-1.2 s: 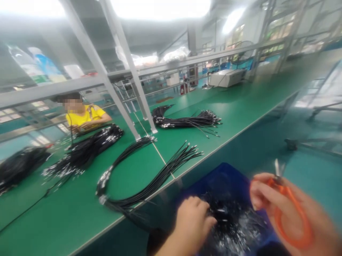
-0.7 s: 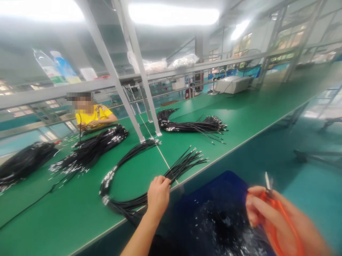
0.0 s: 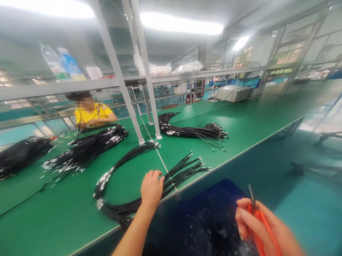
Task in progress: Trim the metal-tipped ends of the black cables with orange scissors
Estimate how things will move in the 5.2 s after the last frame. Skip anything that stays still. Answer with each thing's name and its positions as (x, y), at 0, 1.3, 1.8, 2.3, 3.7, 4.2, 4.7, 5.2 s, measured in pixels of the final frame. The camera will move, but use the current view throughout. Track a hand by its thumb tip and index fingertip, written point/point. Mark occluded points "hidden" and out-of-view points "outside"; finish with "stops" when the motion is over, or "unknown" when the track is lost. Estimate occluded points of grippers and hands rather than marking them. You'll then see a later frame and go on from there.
orange-handled scissors: (258, 218) (181, 190) (204, 194) (246, 232) (253, 226) (247, 228) (249, 229) (250, 225)
curved bundle of black cables: (119, 209) (116, 208) (111, 211) (116, 209) stops
black metal-tipped cable: hidden hidden hidden (187, 175) (224, 222) (221, 216) (222, 218) (218, 213)
right hand: (238, 205)/(238, 202) (179, 186)/(179, 182) (198, 185)/(196, 180) (230, 215)/(234, 212) (229, 210)/(235, 210) (224, 213)/(227, 209) (226, 213)/(227, 208) (227, 209)/(228, 203)

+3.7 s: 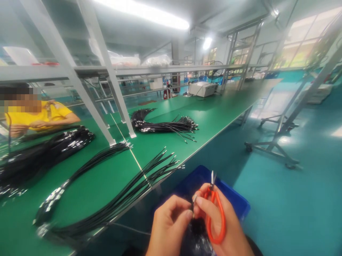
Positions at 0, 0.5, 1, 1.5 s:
black metal-tipped cable: (192, 206) (189, 202) (189, 204) (186, 200)
left hand: (191, 210)/(192, 212) (190, 197)/(189, 205) (189, 198)/(185, 204) (178, 196)/(187, 195)
right hand: (195, 195)/(200, 193) (190, 199)/(193, 195) (192, 199)/(193, 194) (192, 195)/(195, 189)

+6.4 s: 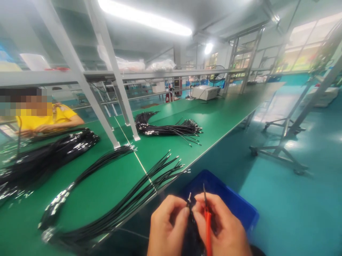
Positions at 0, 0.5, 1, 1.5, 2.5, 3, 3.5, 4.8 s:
orange-handled scissors: (208, 222) (209, 226) (211, 235) (222, 211) (215, 218) (211, 223) (215, 220) (205, 206)
black metal-tipped cable: (189, 201) (187, 205) (187, 201) (199, 208) (191, 203) (191, 204) (189, 202) (190, 206)
right hand: (193, 207)/(195, 201) (213, 229)/(191, 236) (200, 219)/(189, 197) (202, 207)/(204, 197) unknown

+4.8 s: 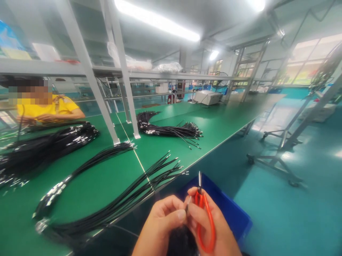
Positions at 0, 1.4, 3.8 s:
orange-handled scissors: (203, 208) (203, 225) (238, 203)
left hand: (190, 212)/(187, 216) (184, 206)/(182, 214) (138, 186)/(138, 188)
right hand: (191, 204)/(191, 193) (201, 224)/(188, 234) (220, 197)/(218, 192)

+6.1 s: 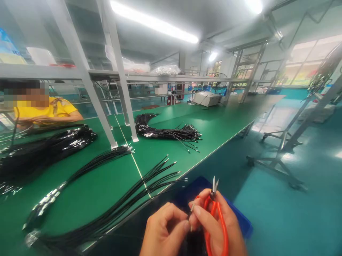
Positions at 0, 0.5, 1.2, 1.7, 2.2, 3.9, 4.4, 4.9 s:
orange-handled scissors: (215, 210) (208, 218) (209, 216) (210, 216) (209, 214) hidden hidden (192, 232)
black metal-tipped cable: (190, 212) (186, 212) (187, 209) (187, 207) (182, 208) (175, 204) (174, 203) (177, 205)
left hand: (188, 219)/(187, 228) (188, 218)/(185, 225) (187, 204)/(184, 213) (174, 207)/(184, 204) (184, 216)/(184, 223) (178, 207)/(175, 208) (175, 206)/(176, 208) (176, 206)/(177, 211)
right hand: (195, 200)/(199, 197) (191, 206)/(195, 204) (192, 205)/(193, 203) (191, 205)/(191, 200) (191, 201)/(192, 197) unknown

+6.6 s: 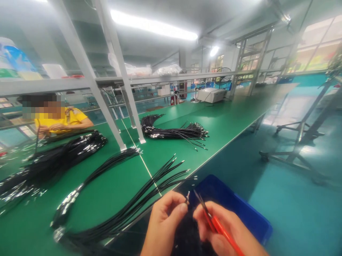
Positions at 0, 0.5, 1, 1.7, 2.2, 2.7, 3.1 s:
orange-handled scissors: (214, 223) (219, 222) (225, 220) (246, 203) (244, 212) (226, 215) (222, 214)
black metal-tipped cable: hidden hidden hidden (171, 191) (198, 196) (201, 211) (197, 209)
left hand: (187, 204)/(186, 208) (189, 209)/(187, 213) (189, 209)/(188, 211) (170, 203)/(173, 200) (191, 194)/(193, 195) (197, 213)/(197, 218) (198, 213)/(189, 213)

